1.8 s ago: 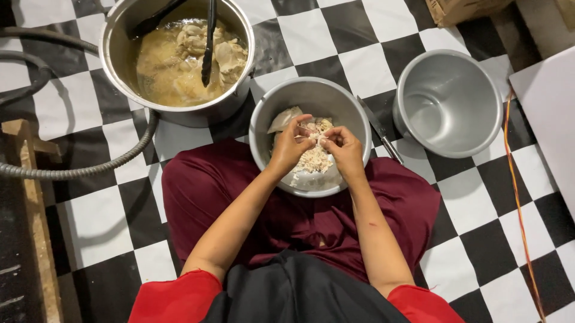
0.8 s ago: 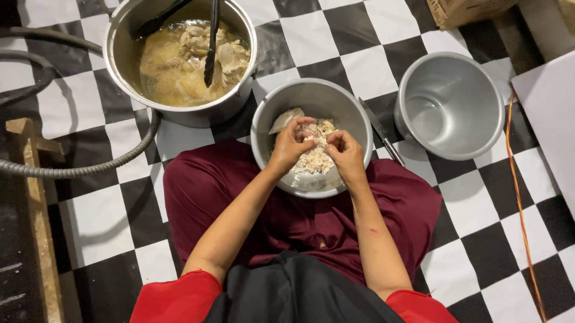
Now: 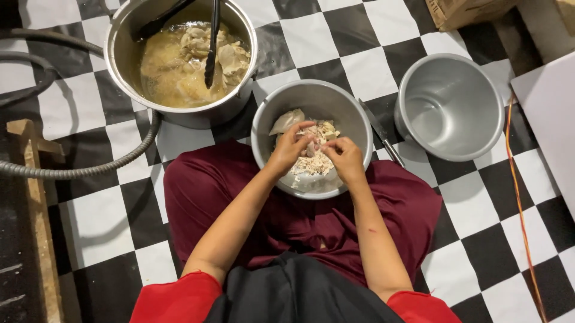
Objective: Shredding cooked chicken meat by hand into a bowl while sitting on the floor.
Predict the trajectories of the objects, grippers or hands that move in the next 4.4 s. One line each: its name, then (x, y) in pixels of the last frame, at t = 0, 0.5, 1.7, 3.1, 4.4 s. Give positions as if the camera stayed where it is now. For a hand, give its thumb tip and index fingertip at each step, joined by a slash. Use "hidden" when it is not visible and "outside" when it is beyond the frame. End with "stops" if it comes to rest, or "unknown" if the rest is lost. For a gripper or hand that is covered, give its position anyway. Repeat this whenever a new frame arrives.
left hand: (314, 136)/(314, 122) (316, 145)/(316, 124) stops
right hand: (323, 149)/(324, 145) (334, 144)/(331, 137) (326, 147)/(327, 140) stops

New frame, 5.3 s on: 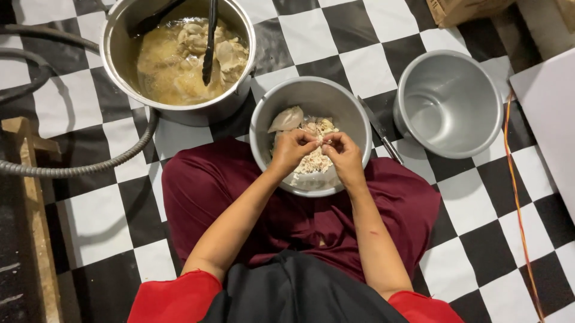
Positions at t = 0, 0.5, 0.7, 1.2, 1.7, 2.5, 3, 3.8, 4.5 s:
pale cooked chicken piece: (325, 125) (325, 125) (325, 125) (325, 125) (325, 125) (325, 125) (314, 130) (301, 136) (315, 131)
left hand: (319, 142)/(316, 137) (317, 145)/(318, 129) (323, 147)/(321, 133) (317, 144)/(316, 125) (316, 143)/(312, 118) (306, 135)/(308, 129) (292, 136)/(294, 133) (296, 135)/(297, 135) (319, 135)/(317, 121)
right hand: (324, 148)/(324, 138) (322, 146)/(324, 140) (330, 144)/(325, 138) (331, 144)/(324, 139) (322, 142)/(321, 138) (332, 143)/(331, 137) (305, 127)/(308, 121) (313, 133)/(314, 135) (314, 138)/(319, 122)

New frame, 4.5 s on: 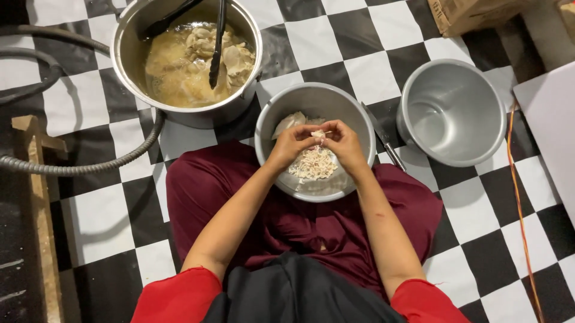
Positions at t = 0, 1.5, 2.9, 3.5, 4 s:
right hand: (317, 142)/(322, 127) (323, 147)/(325, 141) (319, 152)/(321, 142) stops

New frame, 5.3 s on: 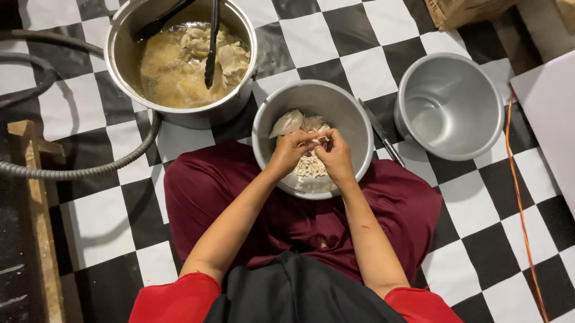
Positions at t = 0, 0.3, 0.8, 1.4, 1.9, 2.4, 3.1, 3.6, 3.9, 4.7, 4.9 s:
left hand: (316, 145)/(318, 132) (314, 144)/(312, 124) (315, 145)/(319, 135) (316, 145)/(315, 131) (311, 143)/(315, 126) (305, 147)/(312, 122) (311, 140)/(313, 126) (321, 147)/(319, 142) (320, 144)/(318, 139) (321, 145)/(316, 119) (323, 148)/(320, 121)
right hand: (317, 148)/(320, 138) (316, 146)/(317, 139) (320, 147)/(323, 140) (324, 144)/(322, 139) (321, 143)/(318, 137) (319, 150)/(317, 145) (329, 145)/(332, 133) stops

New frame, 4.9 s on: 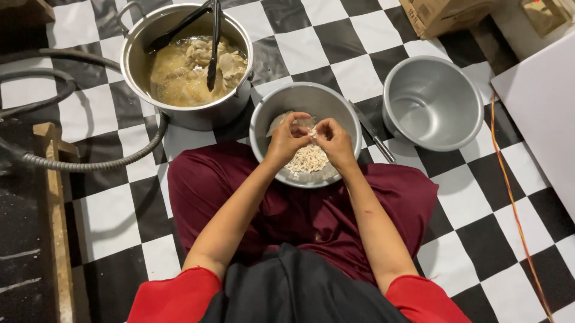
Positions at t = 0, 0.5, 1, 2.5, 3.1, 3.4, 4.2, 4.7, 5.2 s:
cooked chicken chunk: hidden hidden hidden (318, 135) (317, 130) (314, 128) (314, 126) (308, 127) (303, 128)
left hand: (313, 140)/(309, 116) (312, 140)/(307, 118) (310, 138)/(304, 119) (320, 138)/(313, 131) (314, 137)/(316, 121) (310, 135)/(312, 116) (299, 122)/(302, 113) (307, 131)/(306, 124) (299, 125)/(295, 122)
right hand: (316, 137)/(317, 128) (318, 135)/(315, 128) (321, 134)/(317, 129) (333, 141)/(329, 134) (320, 134)/(322, 128) (318, 133)/(321, 127) (327, 133)/(326, 124) (308, 132)/(311, 124) (327, 129)/(327, 122)

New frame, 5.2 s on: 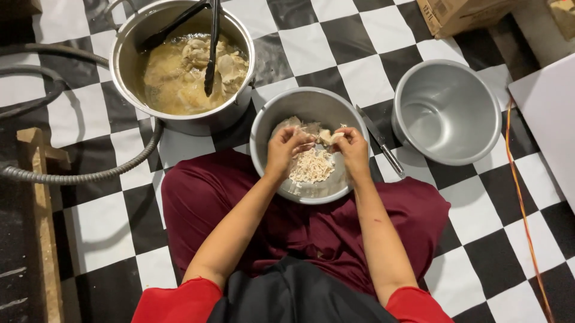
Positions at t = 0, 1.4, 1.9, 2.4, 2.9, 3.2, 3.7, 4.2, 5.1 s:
left hand: (306, 135)/(302, 131) (315, 150)/(315, 138) (315, 151)/(316, 137) (315, 151)/(312, 136) (314, 150)/(313, 136) (312, 147)/(311, 135) (314, 148)/(314, 137) (312, 149)/(308, 131) (315, 151)/(311, 129)
right hand: (336, 139)/(336, 132) (320, 149)/(321, 142) (319, 149)/(318, 142) (320, 148)/(322, 141) (318, 147)/(320, 141) (315, 149)/(317, 144) (317, 149)/(320, 146) (318, 148)/(319, 146) (324, 149)/(322, 140)

